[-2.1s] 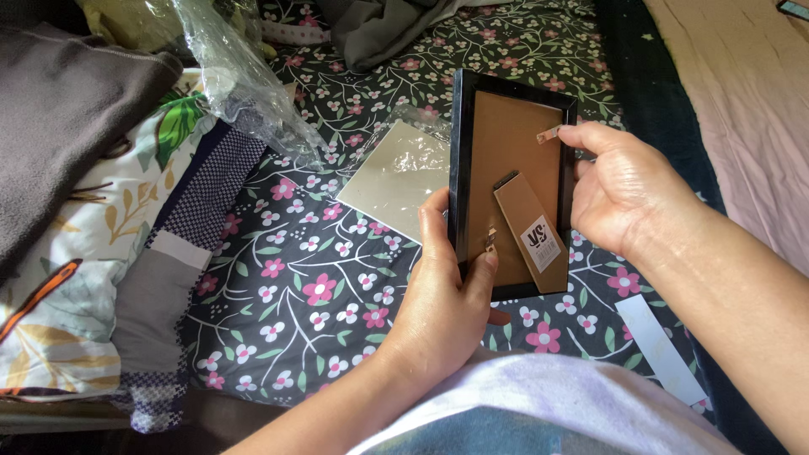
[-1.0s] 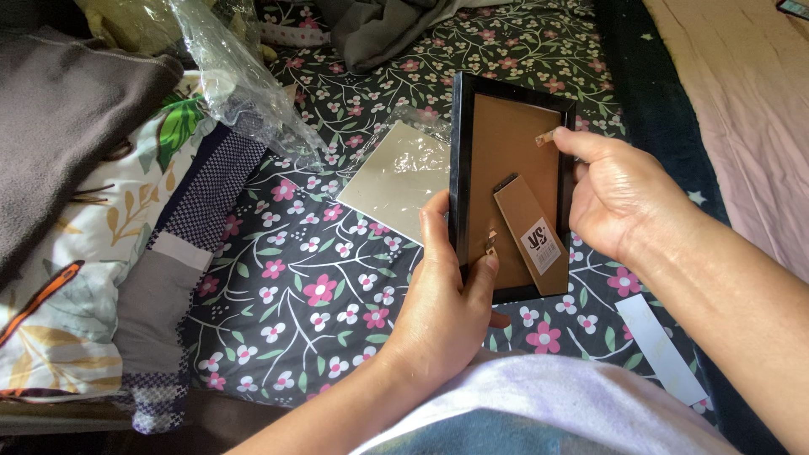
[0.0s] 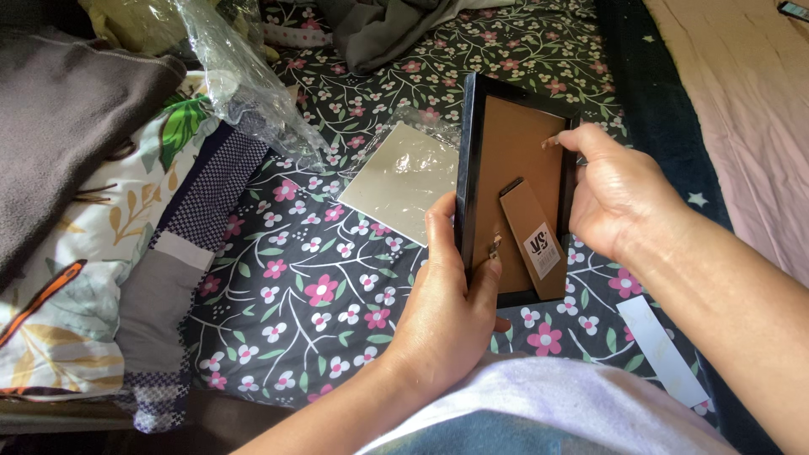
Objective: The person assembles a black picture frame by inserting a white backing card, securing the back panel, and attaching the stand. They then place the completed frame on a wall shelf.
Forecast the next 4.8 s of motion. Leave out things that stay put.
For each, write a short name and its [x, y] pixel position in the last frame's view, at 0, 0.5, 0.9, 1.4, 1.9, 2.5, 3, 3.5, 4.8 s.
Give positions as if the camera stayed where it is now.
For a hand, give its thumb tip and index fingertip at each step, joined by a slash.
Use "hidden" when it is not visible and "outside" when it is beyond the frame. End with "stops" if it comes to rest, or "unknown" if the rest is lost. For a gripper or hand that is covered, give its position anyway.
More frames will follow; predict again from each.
black picture frame: [517, 191] [512, 197] [471, 182] [511, 195] [492, 219] [502, 238] [500, 234] [501, 236] [507, 234]
left hand: [493, 260]/[462, 192] [490, 259]/[459, 196] [450, 224]/[423, 186] [473, 228]/[452, 176] [447, 166]/[424, 142] [466, 194]/[431, 130] [478, 193]/[430, 125] [482, 192]/[427, 128] [488, 187]/[432, 124]
right hand: [562, 133]/[543, 136] [559, 144]/[546, 138] [527, 228]/[529, 207] [499, 214]/[525, 142] [491, 185]/[504, 183] [500, 195]/[507, 197] [497, 189]/[512, 195] [495, 192]/[502, 198] [501, 186]/[517, 186]

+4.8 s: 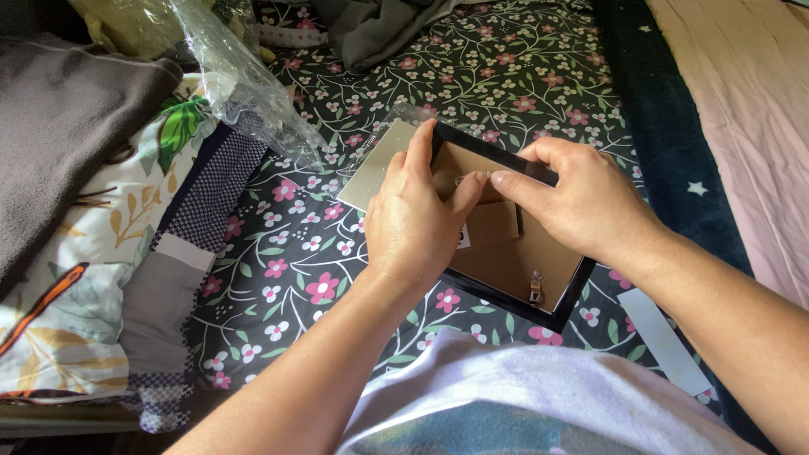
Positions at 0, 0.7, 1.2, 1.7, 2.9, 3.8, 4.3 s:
black picture frame: [503, 226] [504, 226] [525, 236] [512, 242] stops
left hand: [482, 179]/[425, 119] [484, 169]/[429, 120] [474, 180]/[433, 166] [481, 189]/[433, 167] [481, 188]/[446, 165] stops
right hand: [496, 178]/[512, 178] [497, 169]/[516, 178] [492, 176]/[508, 174] [503, 183]/[497, 187] [496, 188]/[490, 187] [497, 179]/[491, 190] [492, 186]/[489, 196]

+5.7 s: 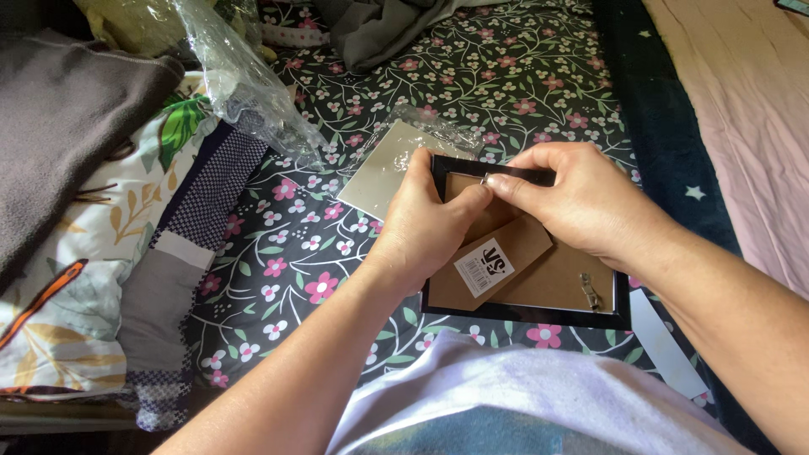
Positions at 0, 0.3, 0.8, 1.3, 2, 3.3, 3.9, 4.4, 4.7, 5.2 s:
black picture frame: [525, 243] [514, 245] [514, 247] [515, 249] [522, 248] [529, 227] [554, 217] [591, 213] [594, 234] [593, 242]
left hand: [488, 186]/[458, 165] [479, 182]/[455, 167] [481, 191]/[458, 172] [481, 196]/[454, 174] [480, 191]/[453, 175] [470, 176]/[451, 162] [499, 158]/[464, 142] [521, 136]/[466, 123] [526, 161]/[469, 151] [524, 168]/[464, 145]
right hand: [491, 183]/[498, 185] [492, 183]/[492, 190] [490, 178]/[488, 194] [489, 192]/[488, 198] [493, 194]/[494, 191] [496, 175]/[505, 149] [533, 160]/[549, 146] [567, 141]/[556, 109] [569, 158]/[550, 131] [562, 166]/[550, 135]

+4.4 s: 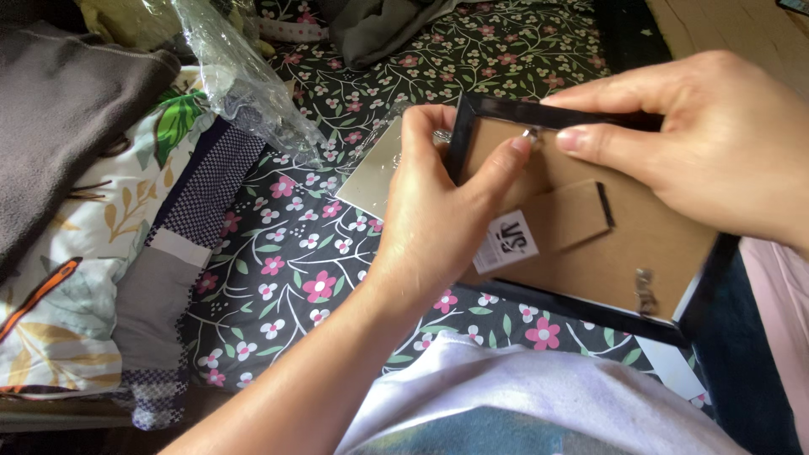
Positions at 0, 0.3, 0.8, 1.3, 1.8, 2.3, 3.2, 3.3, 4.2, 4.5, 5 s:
black picture frame: [594, 217] [598, 239] [597, 246] [603, 247] [606, 240] [610, 234] [598, 236] [597, 235] [541, 161] [464, 111] [443, 133]
left hand: [524, 138]/[468, 124] [529, 164]/[471, 153] [527, 171]/[466, 147] [526, 163]/[469, 133] [537, 154]/[469, 126] [531, 145]/[468, 124] [524, 154]/[479, 140] [522, 153]/[483, 141] [452, 183]/[476, 168] [446, 186]/[451, 150] [458, 211]/[467, 191]
right hand: [571, 143]/[560, 109] [573, 161]/[554, 132] [565, 169]/[553, 137] [565, 162]/[553, 130] [567, 154]/[555, 120] [565, 144]/[555, 110] [558, 156]/[556, 120] [558, 155]/[554, 122] [595, 104]/[598, 54] [534, 189]/[531, 180] [480, 241]/[500, 191]

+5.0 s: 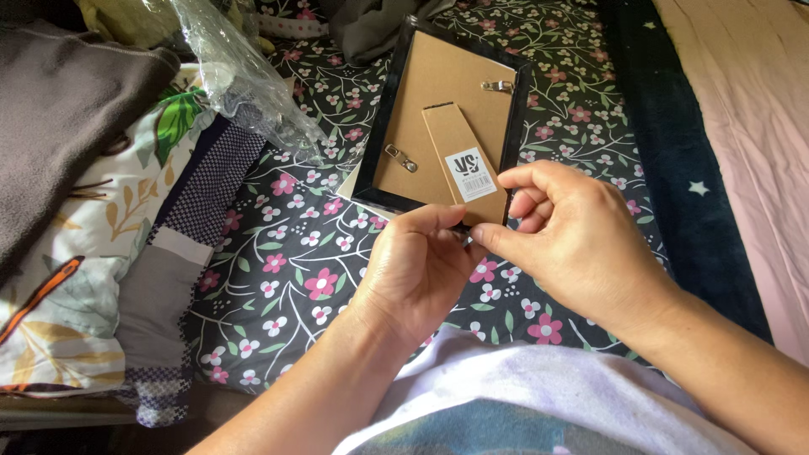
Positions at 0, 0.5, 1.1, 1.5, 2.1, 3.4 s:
black picture frame: [442, 129] [473, 177] [479, 283] [478, 288] [483, 290] [524, 340]
white paper strip: [681, 376] [681, 376] [681, 376] [759, 267] [553, 297] [569, 307]
left hand: [458, 207]/[467, 187] [461, 237]/[470, 227] [481, 318]/[486, 310] [467, 328]/[456, 333] [447, 301]/[430, 285] [404, 173]/[389, 143]
right hand: [480, 238]/[501, 187] [506, 249]/[523, 220] [641, 347]/[681, 316] [629, 348]/[657, 306] [519, 305]/[522, 310] [551, 353]/[544, 346]

